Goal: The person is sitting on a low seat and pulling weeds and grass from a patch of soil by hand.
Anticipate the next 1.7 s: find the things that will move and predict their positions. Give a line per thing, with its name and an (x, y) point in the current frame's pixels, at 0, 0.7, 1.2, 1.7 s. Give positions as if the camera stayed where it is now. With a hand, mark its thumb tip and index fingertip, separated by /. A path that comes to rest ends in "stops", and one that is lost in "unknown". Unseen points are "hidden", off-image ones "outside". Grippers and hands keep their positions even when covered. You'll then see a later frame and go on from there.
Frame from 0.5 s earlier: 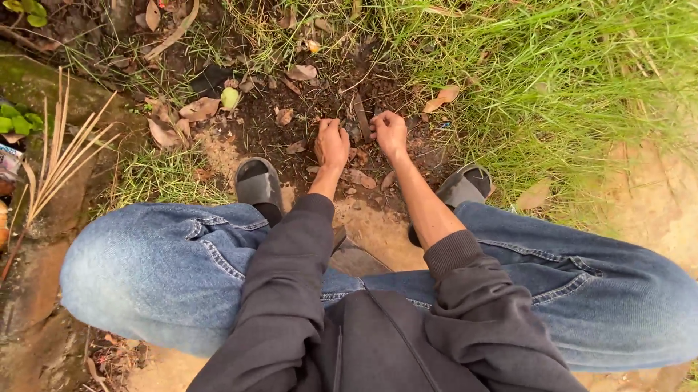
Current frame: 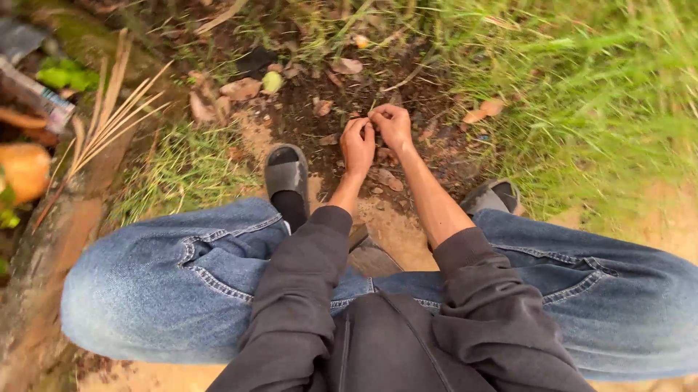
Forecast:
small bunch of weeds: (369, 118) (226, 132) hidden hidden
left hand: (366, 124)/(370, 119) (236, 134)/(227, 130) (393, 119)/(394, 108) (441, 146)/(448, 141)
right hand: (371, 113)/(368, 113) (227, 118)/(219, 117) (393, 103)/(390, 99) (492, 147)/(507, 141)

